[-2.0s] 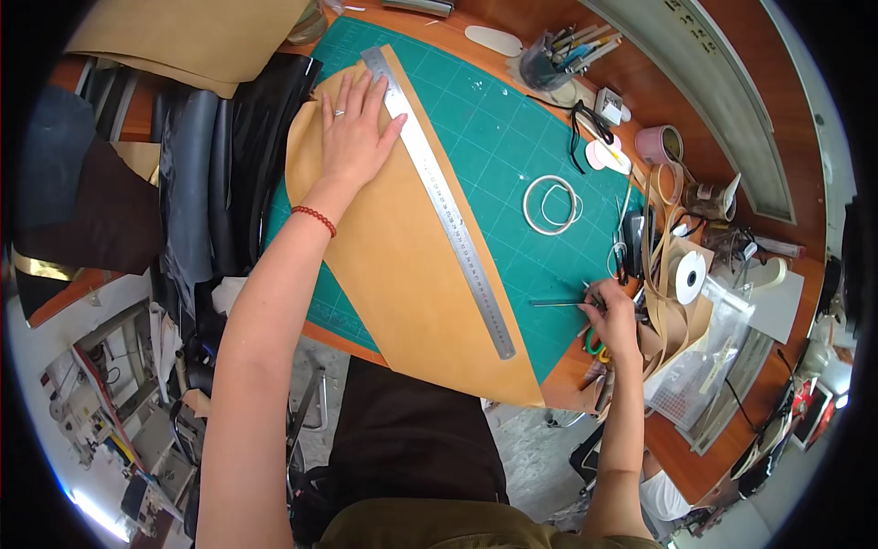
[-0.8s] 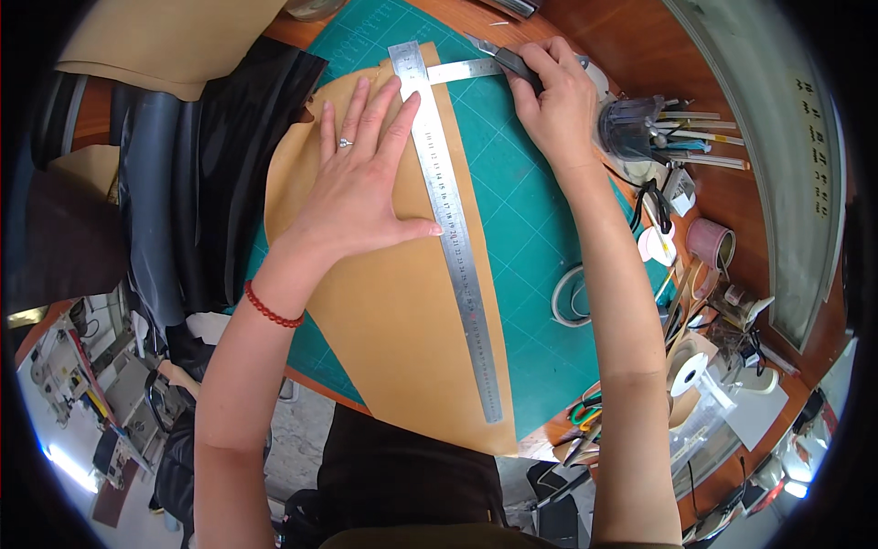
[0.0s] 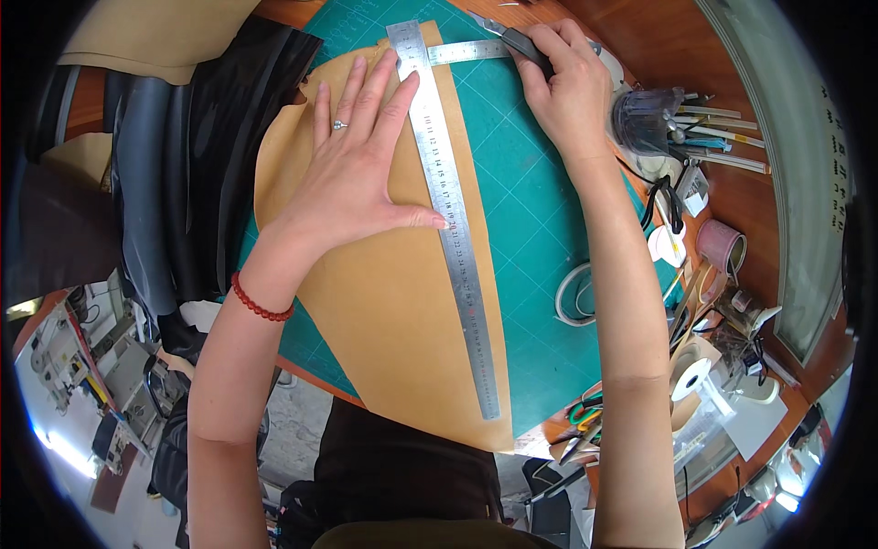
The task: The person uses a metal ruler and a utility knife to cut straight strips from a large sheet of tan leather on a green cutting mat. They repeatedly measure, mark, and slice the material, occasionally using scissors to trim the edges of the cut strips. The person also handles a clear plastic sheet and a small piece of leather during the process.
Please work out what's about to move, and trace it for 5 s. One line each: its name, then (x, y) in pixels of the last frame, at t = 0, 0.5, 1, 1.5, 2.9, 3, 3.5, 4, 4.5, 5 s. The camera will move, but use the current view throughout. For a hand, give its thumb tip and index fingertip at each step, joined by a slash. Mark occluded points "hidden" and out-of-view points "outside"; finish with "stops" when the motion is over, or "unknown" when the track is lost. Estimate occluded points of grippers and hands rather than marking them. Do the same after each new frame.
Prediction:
long steel ruler: (450, 213) (450, 213) (458, 217) (460, 259) (461, 265) (462, 265) (463, 250) (466, 237) (466, 237) (460, 242)
short steel ruler: (505, 49) (507, 111) (510, 391) (561, 368) (549, 321) (549, 322) (550, 322) (553, 325) (550, 197) (543, 196)
dark utility knife: (521, 44) (557, 125) (507, 400) (577, 374) (559, 321) (559, 322) (556, 325) (570, 330) (563, 193) (549, 192)
left hand: (433, 219)/(418, 78) (432, 210)/(415, 78) (424, 175)/(419, 71) (480, 415)/(469, 393) (473, 399)/(476, 381) (474, 399)/(477, 380) (477, 399)/(486, 383) (437, 216)/(418, 118) (438, 218)/(413, 107) (435, 221)/(411, 99)
right hand: (519, 55)/(517, 40) (545, 123)/(536, 99) (514, 403)/(505, 377) (565, 370)/(575, 367) (555, 324)/(559, 320) (554, 324)/(559, 320) (554, 327)/(559, 322) (563, 326)/(569, 321) (557, 202)/(564, 192) (547, 200)/(555, 190)

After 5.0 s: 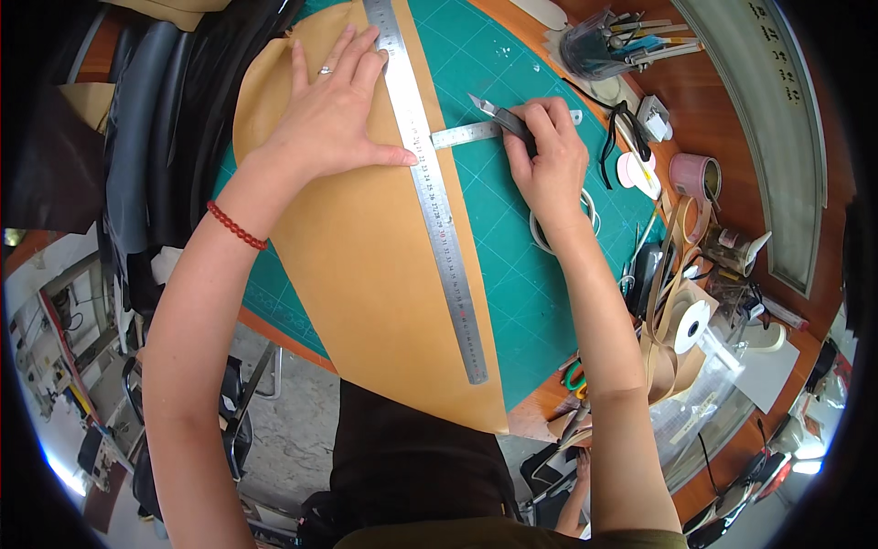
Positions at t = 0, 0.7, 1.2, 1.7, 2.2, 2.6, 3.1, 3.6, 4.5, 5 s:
long steel ruler: (429, 189) (436, 185) (436, 185) (436, 185) (436, 185) (436, 185) (436, 185) (436, 185) (436, 185) (486, 185)
short steel ruler: (505, 128) (563, 132) stops
dark utility knife: (509, 122) (412, 3) (402, 10) (449, 169) (459, 199) (462, 249) (537, 285) (516, 148) (583, 310) (541, 300)
narrow tan leather strip: hidden hidden hidden hidden hidden hidden (471, 223) (490, 202) (483, 216) (483, 216)
left hand: (402, 159)/(378, 48) (406, 160)/(386, 27) (407, 158)/(389, 27) (408, 159)/(388, 28) (432, 219)/(435, 117) (432, 227)/(433, 116) (437, 203)/(430, 104) (415, 97)/(392, 36) (413, 84)/(394, 17) (407, 218)/(405, 161)
right hand: (509, 131)/(515, 119) (428, 25)/outside (421, 41)/(413, 3) (464, 228)/(465, 160) (473, 249)/(467, 195) (478, 299)/(475, 250) (524, 310)/(531, 280) (478, 172)/(491, 173) (548, 299)/(565, 290) (502, 308)/(530, 281)

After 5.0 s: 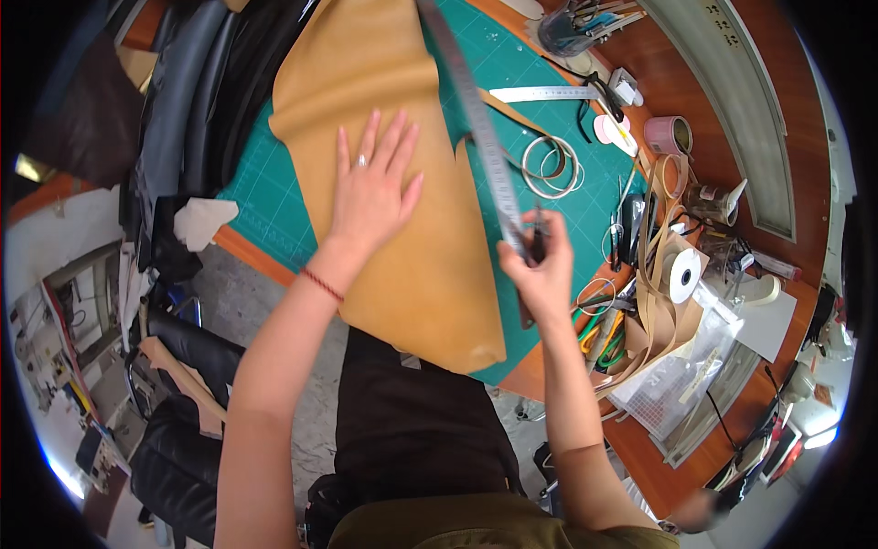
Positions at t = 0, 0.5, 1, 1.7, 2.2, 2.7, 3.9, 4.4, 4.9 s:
long steel ruler: (483, 140) (490, 245) (454, 268) (444, 266) (443, 262) (462, 272) stops
short steel ruler: (545, 93) (545, 93) (545, 93) (545, 93) (545, 93) (545, 93) (520, 156) (506, 158) (519, 175)
dark utility knife: (538, 239) (517, 408) (495, 404) (480, 399) (487, 395) (577, 124) (548, 151) (521, 154) (545, 166)
left hand: (416, 173)/(415, 123) (424, 190)/(432, 162) (415, 201)/(426, 172) (405, 195)/(430, 168) (407, 194)/(431, 168) (431, 207)/(439, 172) (440, 220)/(432, 170) stops
right hand: (503, 248)/(527, 224) (499, 399)/(520, 369) (484, 401)/(497, 368) (478, 398)/(493, 366) (482, 397)/(497, 365) (579, 145)/(581, 133) (540, 157)/(540, 143) (523, 159)/(517, 144) (539, 180)/(538, 167)

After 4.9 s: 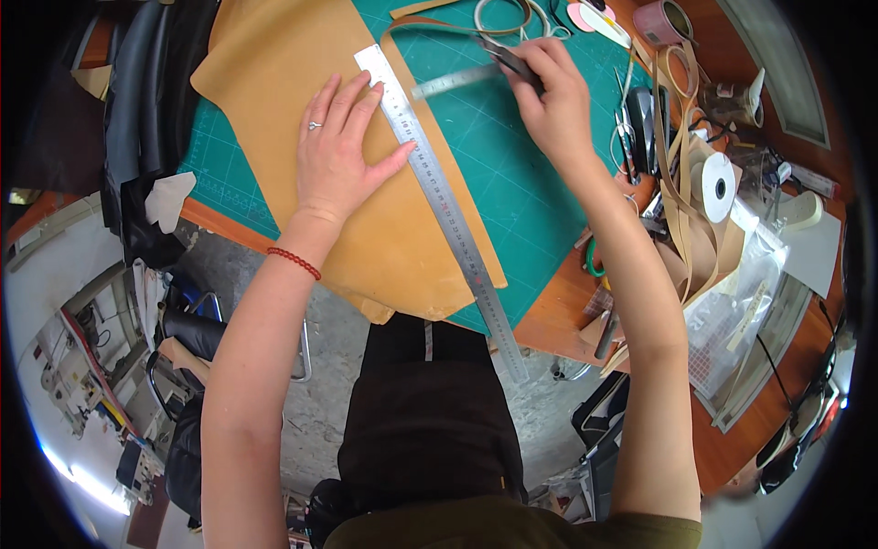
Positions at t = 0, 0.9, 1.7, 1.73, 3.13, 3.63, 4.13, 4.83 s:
short steel ruler: (480, 74) (536, 226) (576, 183) (575, 177) (575, 177) (567, 194) (539, 228) (532, 226)
dark utility knife: (513, 62) (538, 215) (575, 140) (550, 126) (504, 173) (581, 185) (544, 226) (531, 221)
left hand: (405, 144)/(378, 91) (409, 177)/(368, 82) (418, 183)/(368, 84) (418, 183)/(366, 83) (424, 189)/(379, 89) unknown
right hand: (510, 79)/(504, 64) (557, 225)/(551, 211) (556, 141)/(557, 126) (537, 132)/(537, 118) (473, 170)/(491, 170) (590, 199)/(585, 183) (560, 232)/(551, 220) (550, 227)/(543, 214)

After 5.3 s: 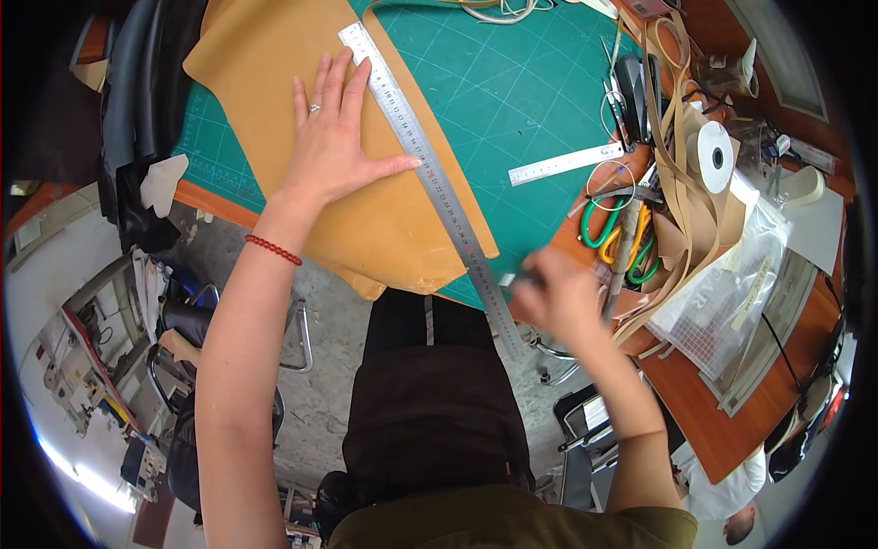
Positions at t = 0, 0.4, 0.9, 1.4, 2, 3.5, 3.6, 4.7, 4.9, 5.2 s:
short steel ruler: (567, 162) (567, 162) (567, 162) (571, 169) (448, 24) (534, 212) (533, 216) stops
dark utility knife: (524, 280) (498, 307) (520, 288) (590, 157) (468, 12) (543, 210) (542, 213) (554, 210) (547, 211) (544, 211)
right hand: (518, 285)/(530, 264) (492, 318)/(509, 296) (505, 298)/(519, 280) (598, 171)/(594, 152) (461, 18)/(459, 6) (565, 217)/(553, 202) (563, 218)/(552, 202) (557, 220)/(556, 205) stops

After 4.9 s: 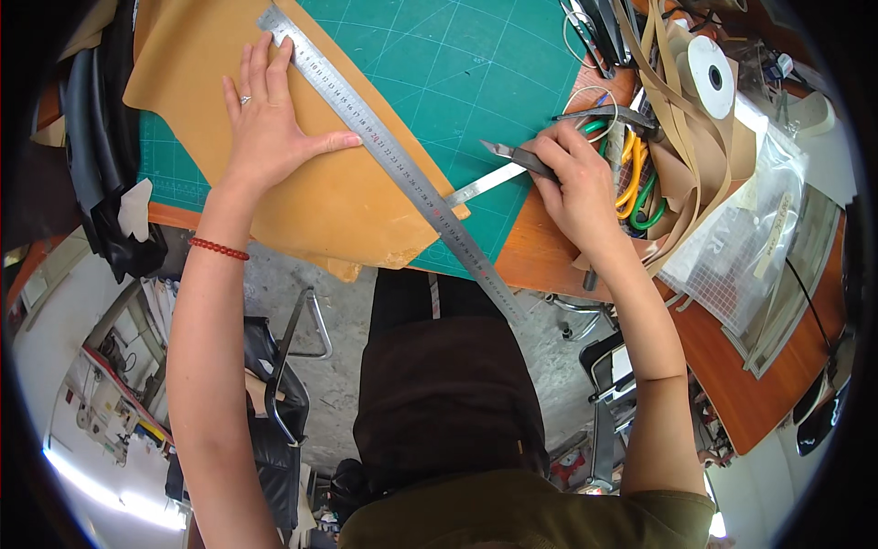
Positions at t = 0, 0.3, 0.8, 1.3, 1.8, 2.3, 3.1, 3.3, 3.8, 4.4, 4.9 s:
short steel ruler: (513, 169) (511, 170) (512, 170) (512, 171) (500, 76) stops
dark utility knife: (525, 159) (522, 159) (526, 156) (524, 160) (427, 12) (314, 20) (420, 144) (421, 142) (428, 156) (454, 195) (473, 228)
right hand: (535, 170)/(530, 153) (534, 170)/(529, 154) (535, 169)/(527, 153) (535, 171)/(529, 154) (416, 37)/(423, 18) (344, 41)/(324, 8) (463, 189)/(423, 137) (467, 192)/(426, 135) (465, 205)/(432, 151) (483, 239)/(457, 189) (501, 270)/(474, 226)

